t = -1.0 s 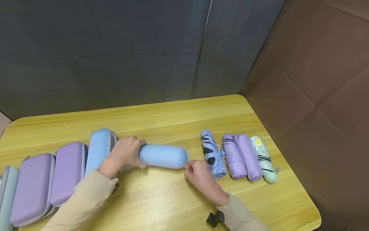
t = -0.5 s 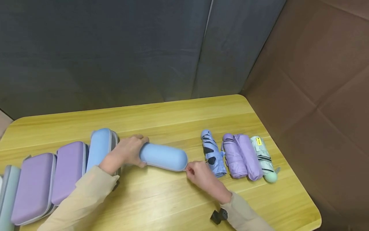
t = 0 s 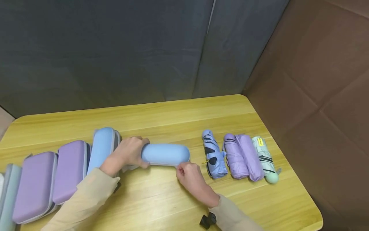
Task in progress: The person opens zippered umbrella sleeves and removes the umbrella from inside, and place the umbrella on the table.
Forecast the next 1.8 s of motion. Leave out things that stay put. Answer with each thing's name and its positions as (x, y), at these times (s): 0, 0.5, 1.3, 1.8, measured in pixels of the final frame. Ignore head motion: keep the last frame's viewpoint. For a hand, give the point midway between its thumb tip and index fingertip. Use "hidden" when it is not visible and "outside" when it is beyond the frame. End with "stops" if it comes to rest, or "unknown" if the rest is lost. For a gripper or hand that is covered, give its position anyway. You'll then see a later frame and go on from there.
left hand: (141, 154) (141, 154) (131, 148) (150, 130)
right hand: (171, 171) (152, 169) (171, 156) (160, 167)

